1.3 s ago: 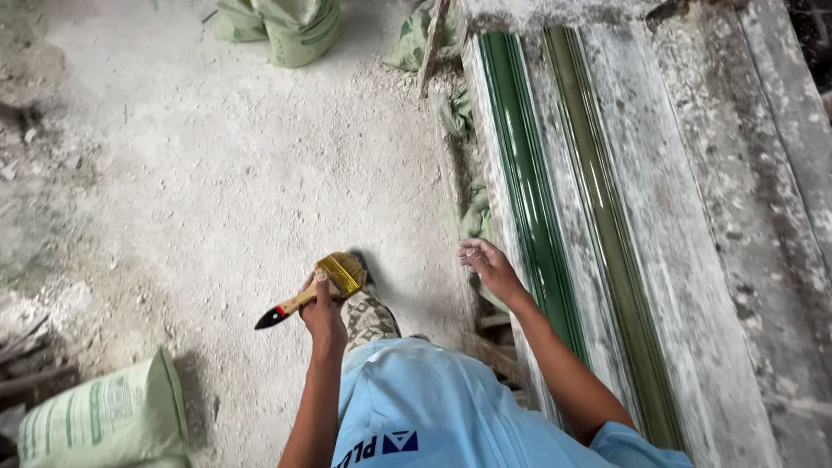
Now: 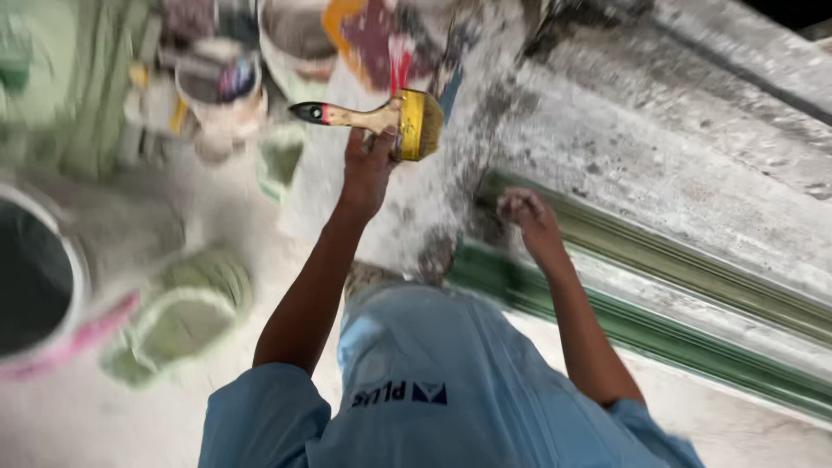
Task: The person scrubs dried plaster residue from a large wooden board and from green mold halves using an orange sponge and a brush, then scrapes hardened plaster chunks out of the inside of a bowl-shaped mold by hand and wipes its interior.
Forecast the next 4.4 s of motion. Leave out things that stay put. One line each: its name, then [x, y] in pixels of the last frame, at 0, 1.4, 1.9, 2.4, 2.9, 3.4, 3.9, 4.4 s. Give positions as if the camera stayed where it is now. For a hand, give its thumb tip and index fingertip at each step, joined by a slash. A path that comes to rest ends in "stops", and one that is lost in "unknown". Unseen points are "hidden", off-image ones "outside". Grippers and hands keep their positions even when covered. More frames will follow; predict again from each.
yellow paintbrush with wooden handle: [383, 120] outside stops
plaster-coated orange bucket: [302, 32] [302, 32] [295, 21] [250, 57] [349, 177] [346, 190] [342, 200] [335, 205]
black rectangular plastic container: hidden [317, 31] [300, 33] [248, 60] [348, 183] [344, 184] [341, 175] [348, 197]
left hand: [389, 131]/[385, 112] [296, 35]/[286, 52] [290, 61]/[288, 69] [220, 131]/[225, 132] [313, 245]/[321, 252] [290, 212]/[235, 198] [314, 209]/[264, 177] [337, 190]/[302, 167]
right hand: [516, 203]/[506, 195] [456, 194]/[454, 193] [457, 198]/[455, 191] [425, 138]/[424, 124] [413, 138]/[407, 121] [358, 188]/[349, 144] [360, 211]/[350, 148] [356, 170]/[362, 148]

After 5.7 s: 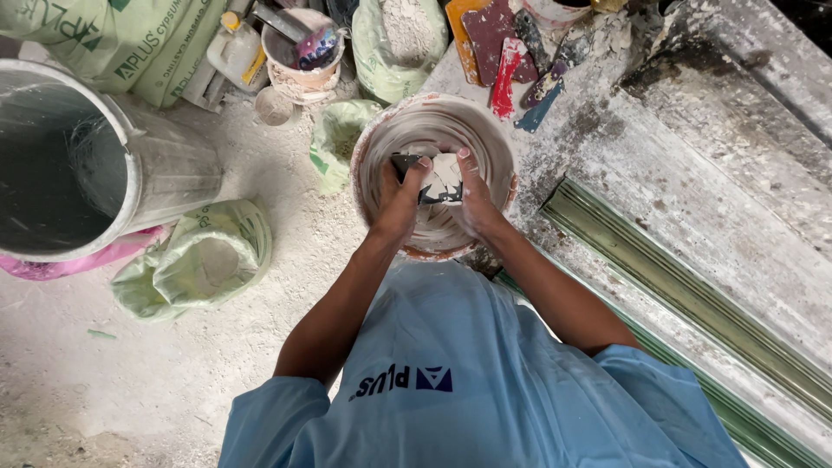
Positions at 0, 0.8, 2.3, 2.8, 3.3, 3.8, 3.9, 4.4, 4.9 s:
black rectangular plastic container: [429, 178] [404, 139] [422, 164] [426, 150] [465, 137] [466, 145] [469, 134] [505, 75] [508, 77]
left hand: [422, 163]/[408, 151] [427, 156]/[378, 132] [370, 133]/[403, 139] [407, 157]/[403, 135] [435, 166]/[426, 147] [416, 153]/[411, 126] [418, 151]/[412, 120] [368, 152]/[366, 162] [341, 144]/[340, 133]
right hand: [468, 151]/[438, 149] [440, 139]/[435, 133] [470, 115]/[429, 115] [477, 127]/[449, 111] [491, 135]/[486, 98] [496, 113]/[486, 110] [506, 98]/[487, 107] [534, 64]/[491, 77] [532, 127]/[513, 118]

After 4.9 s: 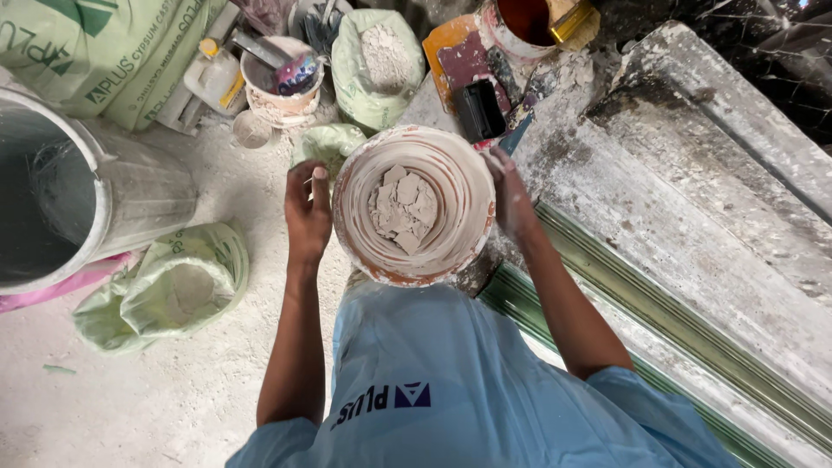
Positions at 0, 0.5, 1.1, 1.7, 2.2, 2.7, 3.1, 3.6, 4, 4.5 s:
plaster-coated orange bucket: [413, 205] [413, 196] [403, 191] [407, 187] [409, 193] [419, 192] [418, 189] [424, 175] [430, 229] [436, 171]
left hand: [324, 170]/[322, 159] [389, 193]/[368, 153] [324, 203]/[317, 184] [410, 91]/[413, 99] [391, 151]/[394, 130] [373, 157]/[357, 108] [342, 158]/[350, 140] [349, 163]/[364, 150] [362, 184]/[384, 171] [354, 169]/[374, 154]
right hand: [506, 154]/[488, 144] [448, 152]/[469, 137] [459, 158]/[470, 128] [467, 182]/[477, 157] [463, 153]/[470, 130] [476, 153]/[487, 132] [456, 217]/[464, 199] [466, 188]/[457, 176] [469, 183]/[459, 170] [495, 172]/[479, 161]

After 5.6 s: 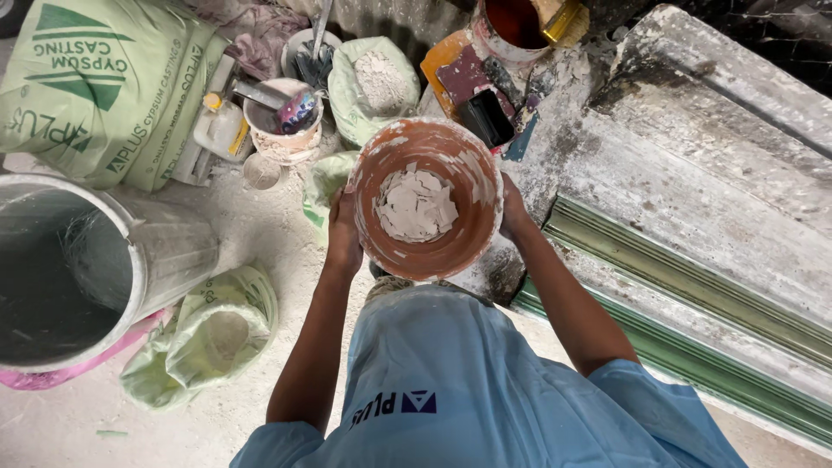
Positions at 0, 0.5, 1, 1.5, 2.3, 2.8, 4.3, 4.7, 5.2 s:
plaster-coated orange bucket: [426, 199] [426, 202] [426, 201] [430, 202] [509, 207] [502, 204] [427, 187] [429, 188] [446, 210]
putty knife with purple handle: [534, 95] [534, 101] [599, 116] [359, 142] [377, 188] [393, 209] hidden [475, 185] [469, 192]
left hand: [343, 189]/[361, 178] [351, 190]/[354, 174] [376, 199]/[353, 173] [380, 184]/[380, 167] [404, 212]/[380, 191] [402, 237]/[394, 201] [434, 200]/[433, 166] [456, 194]/[455, 183] [461, 209]/[458, 203]
right hand: [496, 156]/[474, 154] [511, 119]/[506, 96] [588, 153]/[590, 147] [487, 219]/[498, 192] [566, 229]/[557, 216] [562, 218]/[552, 204] [484, 155]/[493, 133] [494, 149]/[480, 134] [491, 146]/[476, 134]

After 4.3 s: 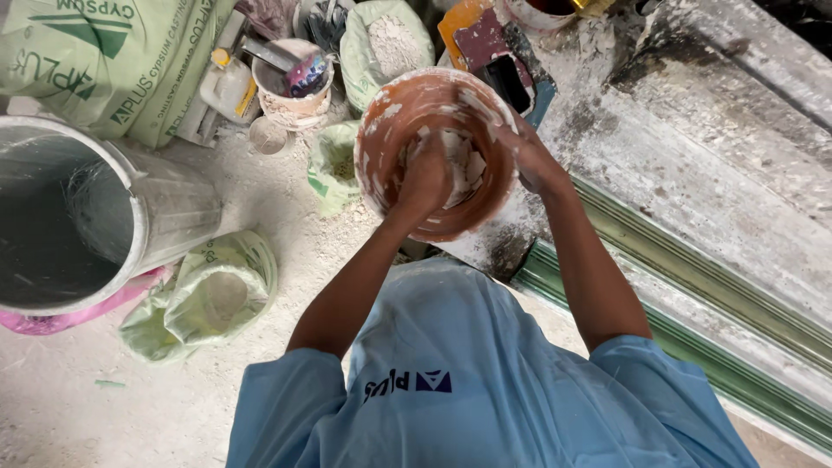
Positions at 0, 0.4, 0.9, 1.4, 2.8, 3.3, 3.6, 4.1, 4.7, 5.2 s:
plaster-coated orange bucket: [437, 155] [439, 155] [455, 180] [455, 177] [469, 173] [444, 167] [442, 177] [444, 172] [445, 187] [442, 176]
putty knife with purple handle: hidden [474, 142] [455, 143] [496, 178] [464, 164] [426, 129] hidden hidden hidden hidden
left hand: [444, 169]/[445, 133] [466, 165]/[466, 154] [470, 181]/[468, 175] [480, 182]/[483, 167] [453, 193]/[468, 167] [427, 163]/[424, 151] [444, 185]/[439, 161] [424, 169]/[421, 163] [439, 191]/[442, 182] [442, 174]/[444, 165]
right hand: [498, 125]/[509, 104] [510, 119]/[496, 104] [507, 116]/[492, 104] [508, 121]/[500, 107] [489, 123]/[474, 91] [444, 114]/[431, 84] [444, 132]/[428, 99] [443, 124]/[434, 97] [433, 140]/[422, 109] [436, 125]/[436, 95]

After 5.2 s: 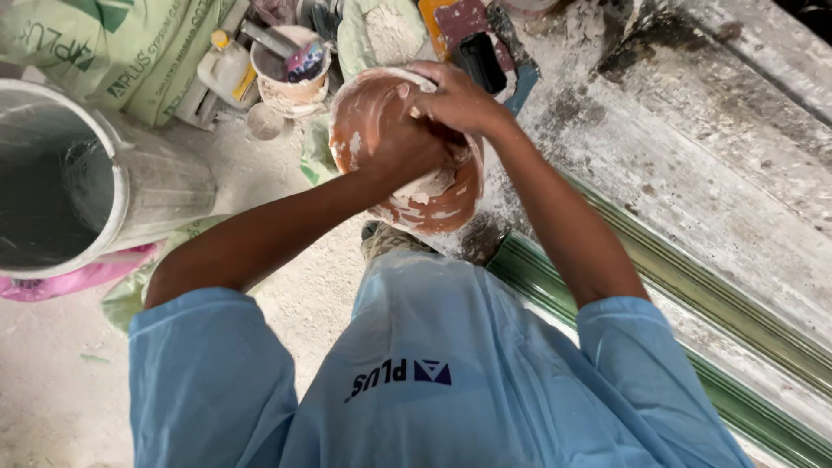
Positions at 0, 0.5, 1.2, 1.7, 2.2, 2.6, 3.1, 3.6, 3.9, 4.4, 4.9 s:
plaster-coated orange bucket: [407, 151] [399, 151] [402, 145] [407, 146] [407, 152] [413, 152] [411, 150] [469, 188] [466, 200] [436, 196] [460, 199]
putty knife with purple handle: hidden [405, 154] [385, 123] [367, 135] [369, 209] [395, 214] [431, 224] [423, 232] [474, 244] [460, 213] [458, 207]
left hand: [416, 155]/[419, 146] [389, 131]/[389, 119] [370, 156]/[364, 142] [331, 165]/[335, 147] [358, 219]/[368, 199] [382, 246]/[378, 244] [395, 243]/[407, 209] [405, 249]/[405, 236] [451, 261]/[447, 265] [471, 212]/[453, 232] [437, 233]/[436, 221]
right hand: [401, 95]/[407, 67] [385, 91]/[386, 70] [382, 84]/[386, 66] [385, 90]/[399, 64] [405, 96]/[411, 76] [435, 102]/[449, 85] [443, 114]/[459, 94] [534, 177]/[544, 168] [532, 216]/[535, 206] [490, 196]/[506, 173] [489, 234]/[513, 212]

